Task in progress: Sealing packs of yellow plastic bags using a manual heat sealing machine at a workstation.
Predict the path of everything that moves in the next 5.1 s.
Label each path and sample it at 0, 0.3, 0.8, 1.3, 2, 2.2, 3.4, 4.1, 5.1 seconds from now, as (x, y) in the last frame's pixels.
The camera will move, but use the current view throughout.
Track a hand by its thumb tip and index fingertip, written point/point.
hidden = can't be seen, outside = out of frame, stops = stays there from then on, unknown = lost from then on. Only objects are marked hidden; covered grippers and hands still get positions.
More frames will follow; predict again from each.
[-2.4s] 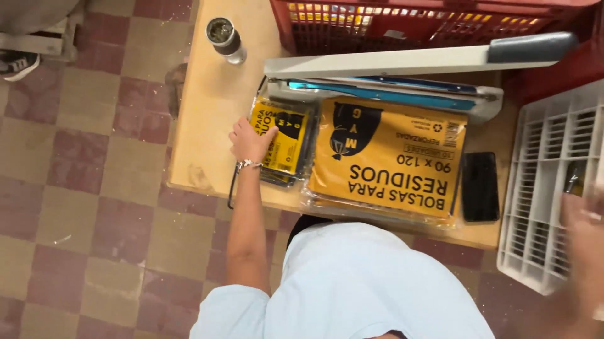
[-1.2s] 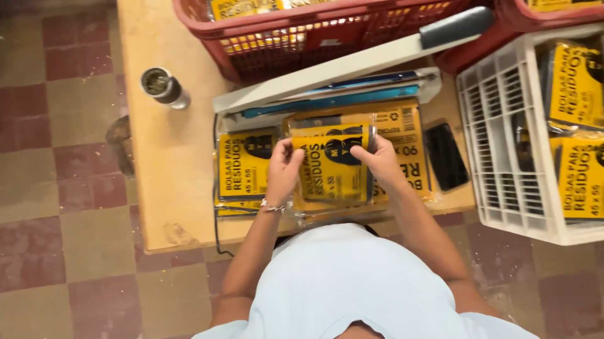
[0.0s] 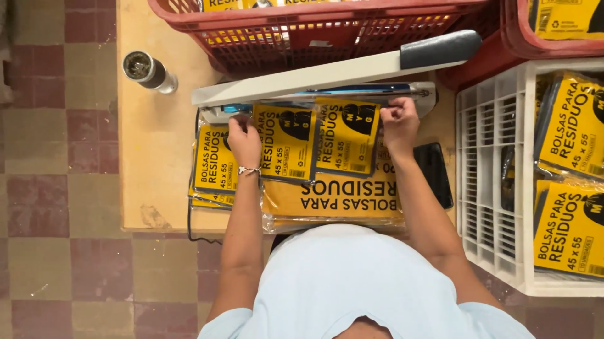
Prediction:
heat sealer lever arm with dark handle: (338, 73) (338, 73) (338, 73) (338, 73) (327, 82) (317, 91) (319, 94) (317, 92) (329, 79)
small yellow 45x55 bag pack: (283, 142) (283, 139) (281, 137) (282, 137) (283, 135) (284, 136) (281, 142) (281, 134) (315, 148)
left hand: (247, 123)/(248, 121) (243, 117)/(245, 118) (242, 117)/(244, 118) (243, 116)/(244, 117) (249, 116)/(248, 118) (252, 118)/(248, 119) (257, 135)/(246, 126) (266, 129)/(245, 122) (314, 144)/(287, 131)
right hand: (384, 111)/(388, 105) (394, 98)/(401, 90) (392, 99)/(398, 92) (313, 140)/(318, 110) (354, 65)/(377, 67) (355, 79)/(364, 71) (351, 85)/(360, 67) (357, 74)/(361, 60) (348, 159)/(361, 142)

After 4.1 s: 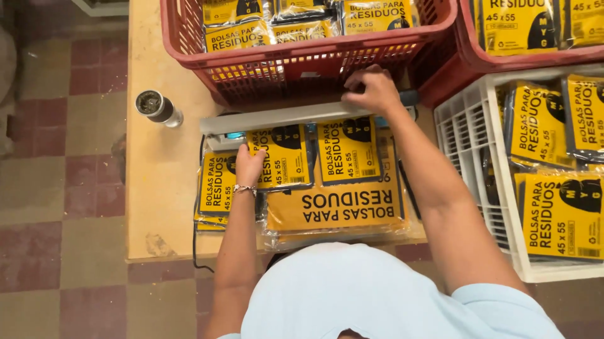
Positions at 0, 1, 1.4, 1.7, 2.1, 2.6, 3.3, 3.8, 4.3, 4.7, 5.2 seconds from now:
heat sealer lever arm with dark handle: (310, 113) (320, 97) stops
small yellow 45x55 bag pack: (279, 155) (311, 164) (524, 138) hidden hidden hidden (543, 130) stops
small yellow 45x55 bag pack: (221, 183) (221, 183) (221, 183) (221, 183) (235, 181) (223, 186) (293, 202) (307, 188) (286, 171) (282, 161) (279, 159)
small yellow 45x55 bag pack: hidden hidden hidden hidden hidden hidden (304, 186) (346, 176) (342, 162) (344, 150) (343, 149)
left hand: (267, 149)/(246, 146) (311, 158)/(286, 150) (318, 186)/(315, 183) (253, 192)/(242, 191) (224, 172)/(201, 176) (216, 185)/(210, 178) (262, 185)/(269, 181) (283, 158)/(287, 157) (254, 151)/(251, 147) (250, 142)/(243, 143) (248, 137)/(241, 141)
right hand: (343, 94)/(346, 83) (343, 169)/(354, 154) (549, 163)/(597, 133) (465, 137)/(486, 108) (373, 167)/(377, 151) (258, 191)/(260, 169) (334, 170)/(322, 173) (364, 142)/(357, 141) (368, 128)/(369, 120) (373, 115)/(374, 107) (323, 147)/(328, 130)

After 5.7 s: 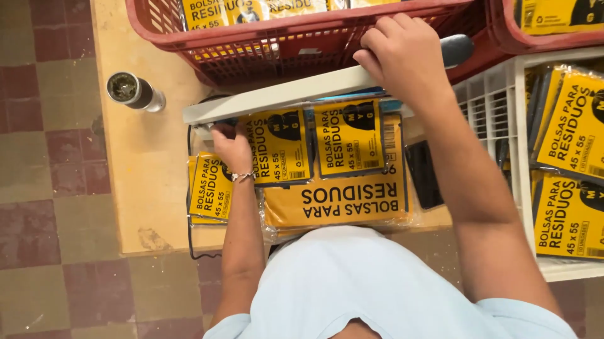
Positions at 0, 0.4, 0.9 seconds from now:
heat sealer lever arm with dark handle: (328, 84) (315, 97) (310, 103)
right hand: (356, 52)/(371, 49) (358, 80)/(367, 76) (354, 87)/(363, 75)

